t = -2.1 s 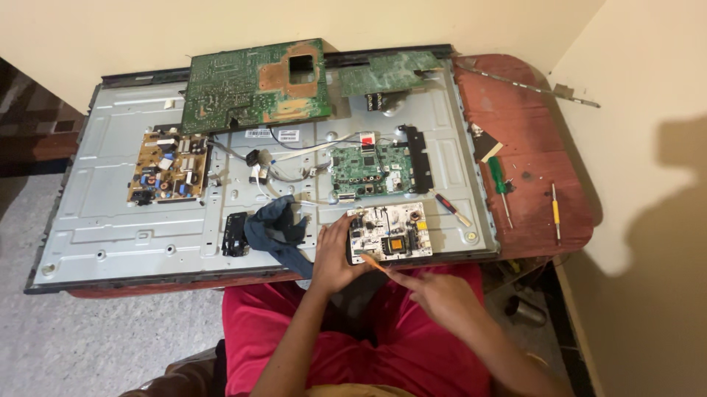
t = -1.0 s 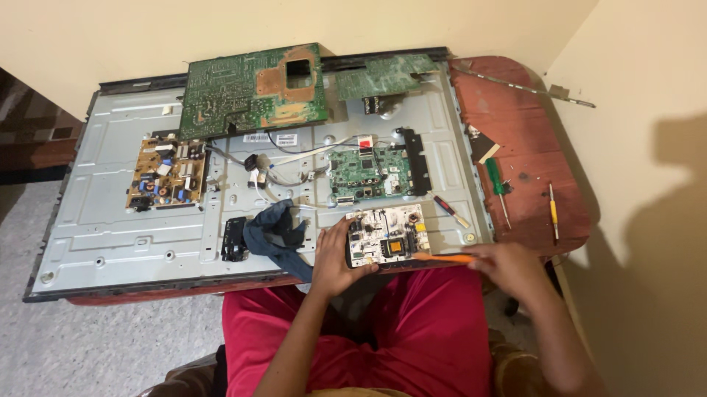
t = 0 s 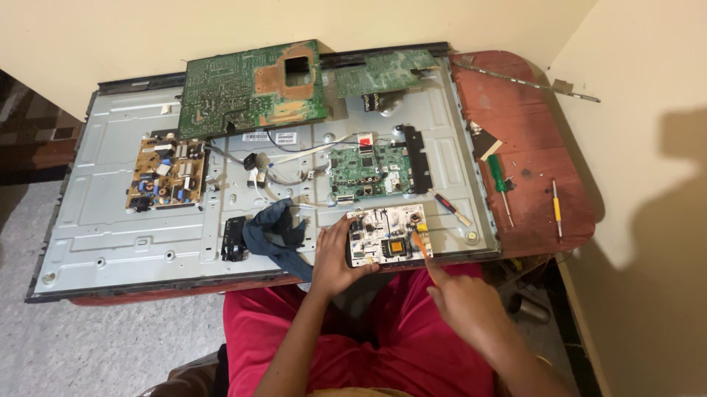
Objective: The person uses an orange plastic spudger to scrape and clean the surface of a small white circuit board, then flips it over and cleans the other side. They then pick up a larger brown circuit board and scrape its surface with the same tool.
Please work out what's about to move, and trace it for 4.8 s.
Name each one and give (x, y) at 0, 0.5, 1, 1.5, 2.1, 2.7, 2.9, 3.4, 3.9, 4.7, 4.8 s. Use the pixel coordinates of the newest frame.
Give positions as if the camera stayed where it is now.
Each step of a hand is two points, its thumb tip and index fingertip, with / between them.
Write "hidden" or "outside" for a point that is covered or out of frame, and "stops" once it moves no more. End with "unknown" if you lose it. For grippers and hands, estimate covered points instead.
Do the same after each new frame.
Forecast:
orange plastic brush-like tool: (424, 253) (418, 263) (394, 244) (414, 233) (393, 250) (400, 248) (414, 239) (384, 244) (372, 229) (396, 264) (397, 263)
right hand: (433, 292)/(431, 253) (430, 294)/(420, 260) (416, 269)/(408, 249) (425, 261)/(417, 243) (414, 276)/(404, 256) (420, 275)/(416, 267) (426, 266)/(417, 239) (411, 274)/(398, 245) (385, 261)/(376, 235) (416, 292)/(406, 268) (420, 283)/(409, 266)

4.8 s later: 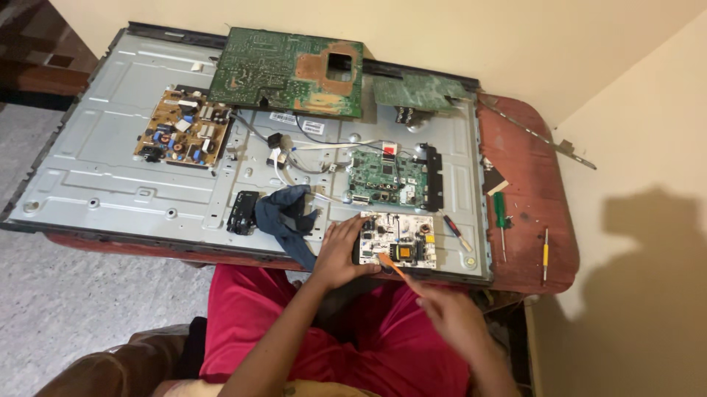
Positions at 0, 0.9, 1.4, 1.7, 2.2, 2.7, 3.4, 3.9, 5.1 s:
orange plastic brush-like tool: (401, 275) (414, 264) (406, 268) (395, 268) (391, 267) (407, 252) (407, 254) (391, 261) (407, 255)
right hand: (419, 299)/(411, 281) (433, 295)/(417, 271) (438, 285)/(420, 269) (435, 283)/(416, 270) (403, 308)/(401, 276) (413, 294)/(414, 261) stops

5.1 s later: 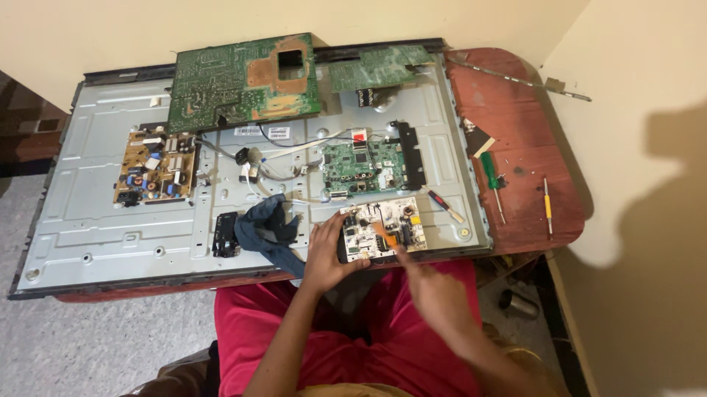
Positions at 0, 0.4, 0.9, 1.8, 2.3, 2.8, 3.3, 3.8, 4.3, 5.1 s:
orange plastic brush-like tool: (391, 243) (367, 266) (406, 253) (421, 244) (433, 233) (441, 241) (445, 242) (450, 245) (419, 253) (422, 259)
right hand: (407, 279)/(398, 250) (392, 295)/(379, 267) (433, 271)/(426, 262) (452, 255)/(439, 244) (447, 254)/(441, 238) (465, 256)/(461, 243) (470, 259)/(464, 243) (465, 264)/(461, 248) (425, 293)/(430, 253) (432, 294)/(435, 257)

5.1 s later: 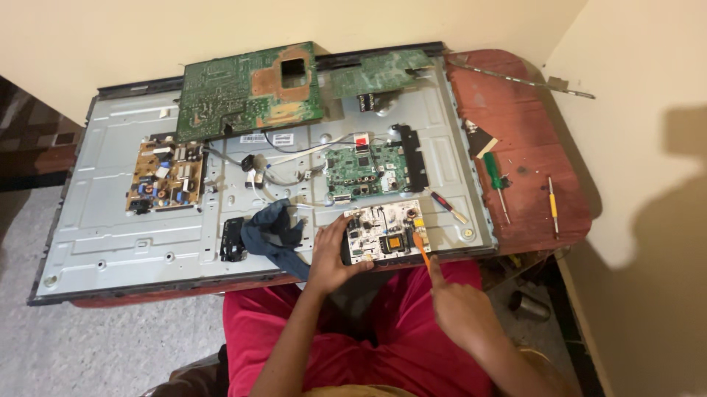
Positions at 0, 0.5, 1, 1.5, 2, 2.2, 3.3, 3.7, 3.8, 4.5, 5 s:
orange plastic brush-like tool: (425, 256) (427, 249) (424, 241) (429, 255) (419, 242) (407, 239) (414, 251) (412, 247) (410, 243) (429, 249) (425, 257)
right hand: (437, 290)/(439, 254) (436, 282)/(441, 250) (436, 279)/(442, 245) (435, 283)/(440, 253) (433, 278)/(437, 248) (420, 274)/(424, 241) (426, 282)/(429, 250) (424, 280)/(430, 248) (427, 276)/(430, 249) (459, 256)/(440, 243) (447, 260)/(437, 249)

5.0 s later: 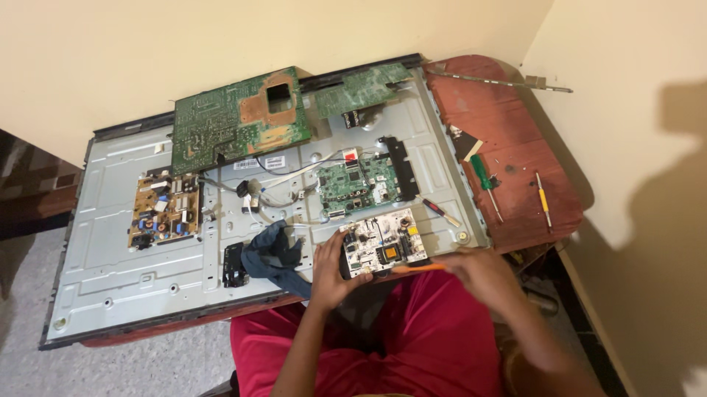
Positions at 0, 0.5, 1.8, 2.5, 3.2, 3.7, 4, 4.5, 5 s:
orange plastic brush-like tool: (423, 268) (439, 262) (377, 264) (414, 239) (382, 263) (393, 255) (392, 256) (408, 243) (438, 235)
right hand: (446, 269)/(434, 259) (460, 261)/(449, 254) (418, 288)/(393, 263) (443, 267)/(425, 251) (429, 286)/(401, 261) (434, 281)/(410, 258) (434, 287)/(406, 261) (447, 264)/(424, 241) (460, 261)/(443, 238)

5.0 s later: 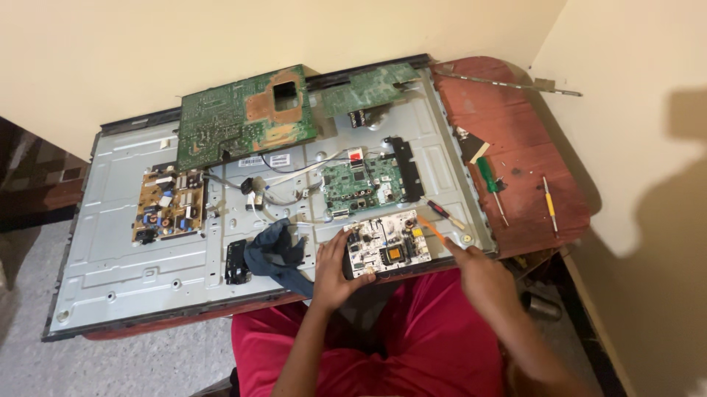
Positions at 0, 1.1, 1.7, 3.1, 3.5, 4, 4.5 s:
orange plastic brush-like tool: (442, 237) (444, 246) (419, 247) (409, 251) (410, 254) (364, 242) (363, 246)
right hand: (464, 264)/(447, 241) (473, 261)/(453, 247) (437, 278)/(423, 252) (421, 295)/(416, 254) (426, 287)/(419, 257) (378, 269)/(370, 247) (375, 276)/(371, 253)

